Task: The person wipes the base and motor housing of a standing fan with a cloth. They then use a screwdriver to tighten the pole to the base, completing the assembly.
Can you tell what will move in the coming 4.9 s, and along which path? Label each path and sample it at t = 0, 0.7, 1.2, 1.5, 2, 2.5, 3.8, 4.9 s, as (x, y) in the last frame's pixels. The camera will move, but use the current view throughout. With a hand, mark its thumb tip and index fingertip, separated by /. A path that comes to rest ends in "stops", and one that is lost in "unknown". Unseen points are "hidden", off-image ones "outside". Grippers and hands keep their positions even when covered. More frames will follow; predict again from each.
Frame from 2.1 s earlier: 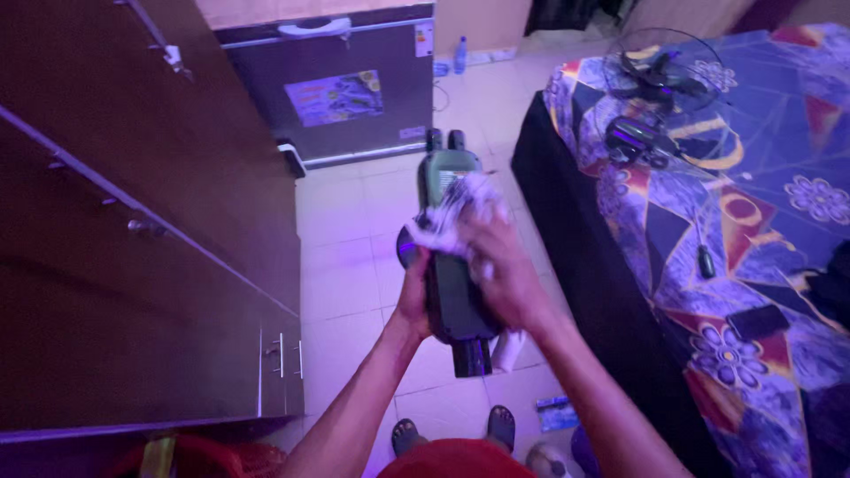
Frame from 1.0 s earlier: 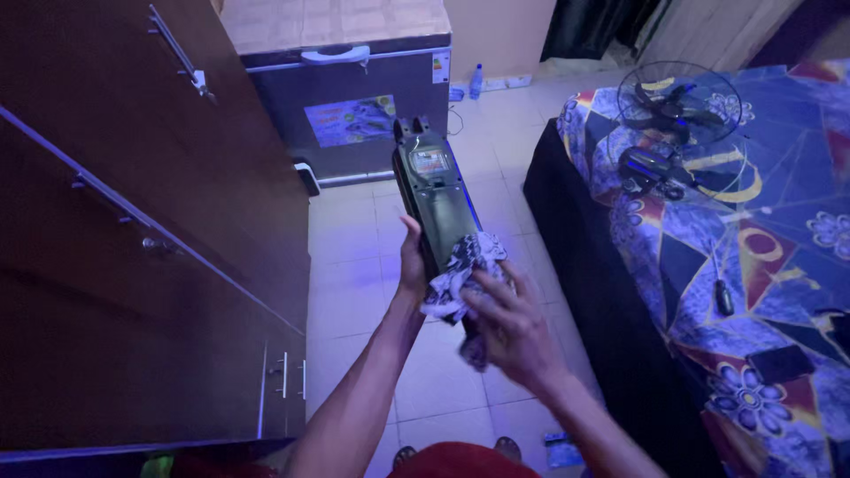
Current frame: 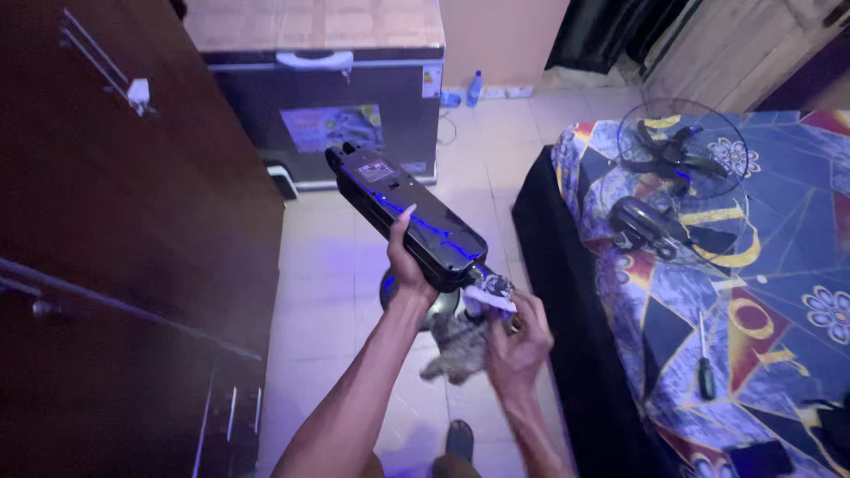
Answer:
black fan control housing: (409, 219) (399, 186) (442, 122) (444, 123) (443, 146) (452, 147) (496, 232) (477, 288)
black-and-white patterned cloth: (471, 325) (423, 291) (426, 253) (436, 250) (404, 253) (415, 253) (412, 334) (487, 377)
left hand: (401, 211)/(425, 203) (377, 168)/(403, 166) (426, 129)/(460, 137) (415, 125)/(466, 136) (430, 128)/(456, 133) (419, 122)/(462, 135) (453, 214)/(481, 195) (452, 257)/(492, 269)
right hand: (489, 307)/(498, 290) (444, 273)/(464, 262) (447, 246)/(454, 248) (427, 235)/(451, 245) (450, 247)/(466, 259) (457, 247)/(472, 258) (464, 323)/(451, 311) (459, 389)/(455, 357)

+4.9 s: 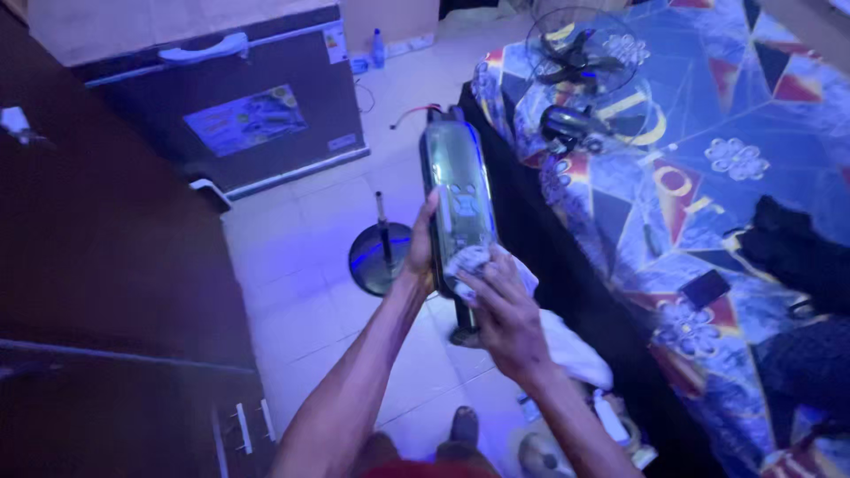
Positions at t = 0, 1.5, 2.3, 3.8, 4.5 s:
black fan control housing: (458, 212) (475, 174) (451, 41) outside outside
black-and-white patterned cloth: (494, 279) (492, 117) (500, 25) outside outside
left hand: (428, 190)/(466, 192) (452, 149)/(486, 161) (424, 27)/(458, 39) outside outside
right hand: (473, 298)/(461, 271) (483, 146)/(499, 106) (505, 9)/(502, 8) outside outside

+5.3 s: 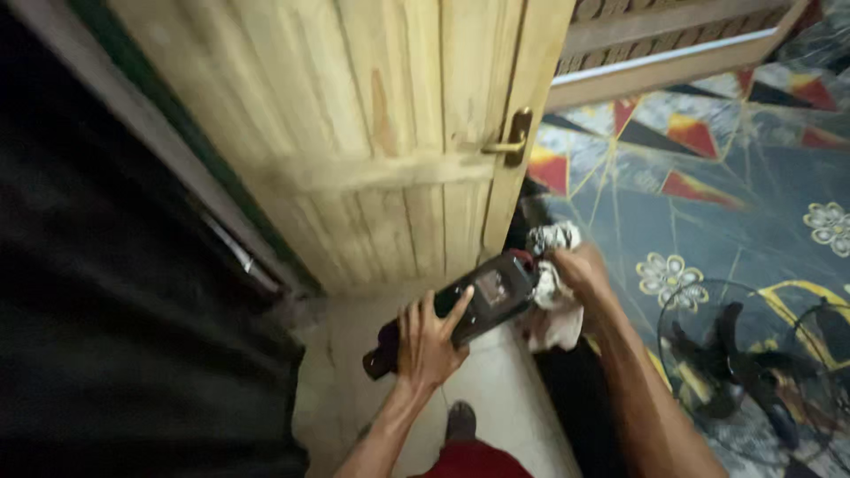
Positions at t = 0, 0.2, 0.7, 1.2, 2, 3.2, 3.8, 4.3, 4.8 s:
black fan control housing: (460, 313) (471, 266) (511, 222) (471, 271) (587, 415) outside outside outside outside
black-and-white patterned cloth: (554, 281) (553, 252) (600, 272) (542, 241) (767, 459) outside outside outside outside
left hand: (465, 347)/(470, 288) (472, 304)/(475, 247) (490, 252)/(516, 202) (502, 277)/(535, 259) (632, 383)/(636, 439) outside outside outside outside
right hand: (546, 253)/(554, 253) (555, 226)/(557, 217) (614, 255)/(604, 252) (500, 240)/(543, 236) (718, 429)/(757, 442) outside outside outside outside

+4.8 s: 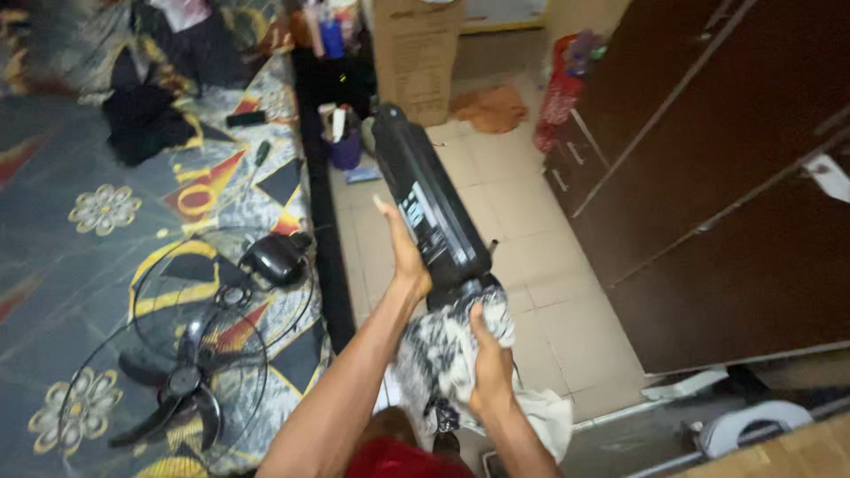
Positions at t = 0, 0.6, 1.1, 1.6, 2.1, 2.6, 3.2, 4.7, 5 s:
black fan control housing: (430, 206) (376, 94) (359, 41) outside outside (566, 33) (547, 41) (509, 39) (510, 27)
black-and-white patterned cloth: (454, 352) (413, 211) (412, 100) (453, 73) (476, 45) (510, 56) (489, 37) (490, 9) (507, 0)
left hand: (379, 203)/(434, 193) (378, 97)/(388, 96) (354, 33)/(374, 40) outside outside (571, 11)/(572, 46) (577, 29)/(553, 54) (516, 34)/(503, 49) (518, 23)/(503, 31)
right hand: (477, 309)/(460, 310) (425, 185)/(418, 189) (401, 91)/(404, 90) (458, 65)/(469, 61) (498, 33)/(492, 39) (522, 49)/(523, 61) (491, 39)/(492, 40) (489, 10)/(485, 12) outside/(492, 7)

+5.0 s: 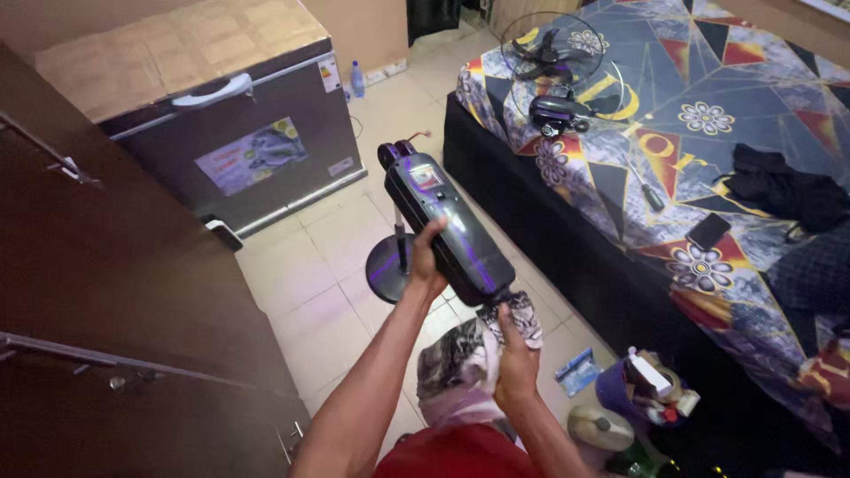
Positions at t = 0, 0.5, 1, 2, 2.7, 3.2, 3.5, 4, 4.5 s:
black fan control housing: (450, 228) (442, 235) (487, 207) (403, 159) (353, 36) outside outside (400, 60) (440, 71)
black-and-white patterned cloth: (478, 352) (516, 334) (518, 213) (442, 137) (408, 10) (406, 2) (378, 25) (540, 84) (661, 92)
left hand: (441, 221)/(456, 218) (446, 222)/(441, 216) (476, 214)/(487, 215) (417, 193)/(380, 164) (355, 68)/(341, 10) (307, 14)/outside (320, 8)/outside (392, 82)/(396, 37) (449, 91)/(427, 52)
right hand: (501, 307)/(494, 304) (509, 335)/(510, 331) (501, 250)/(505, 212) (433, 120)/(434, 127) (398, 28)/(402, 17) (403, 3)/(415, 2) (390, 10)/(397, 16) (609, 31)/(613, 37) (694, 51)/(701, 68)

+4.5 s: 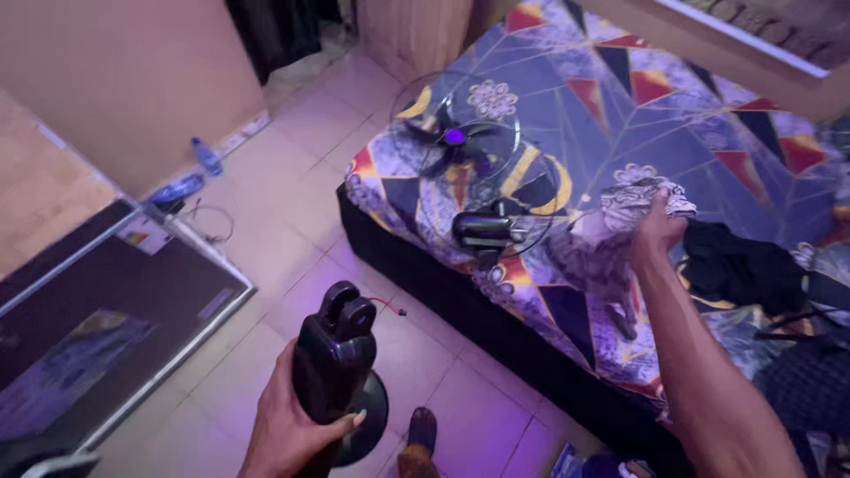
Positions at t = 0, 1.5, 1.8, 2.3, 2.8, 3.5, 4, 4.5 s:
black fan control housing: (332, 372) (423, 380) (450, 349) (448, 358) (482, 305) (275, 474) (194, 450) (253, 395)
black-and-white patterned cloth: (622, 232) (572, 255) stops
long metal screw: hidden hidden hidden hidden (524, 232) (410, 469) (344, 472) outside
left hand: (358, 419)/(300, 330) (432, 388)/(430, 371) (456, 357)/(436, 363) (460, 370)/(443, 362) (487, 308)/(488, 303) outside/(300, 475) outside/(227, 459) (272, 431)/(267, 411)
right hand: (658, 190)/(664, 200) (510, 286)/(509, 284) (509, 248)/(513, 244) (512, 237)/(515, 238) (528, 237)/(531, 235) (425, 471)/(419, 452) (356, 477)/(356, 464) outside

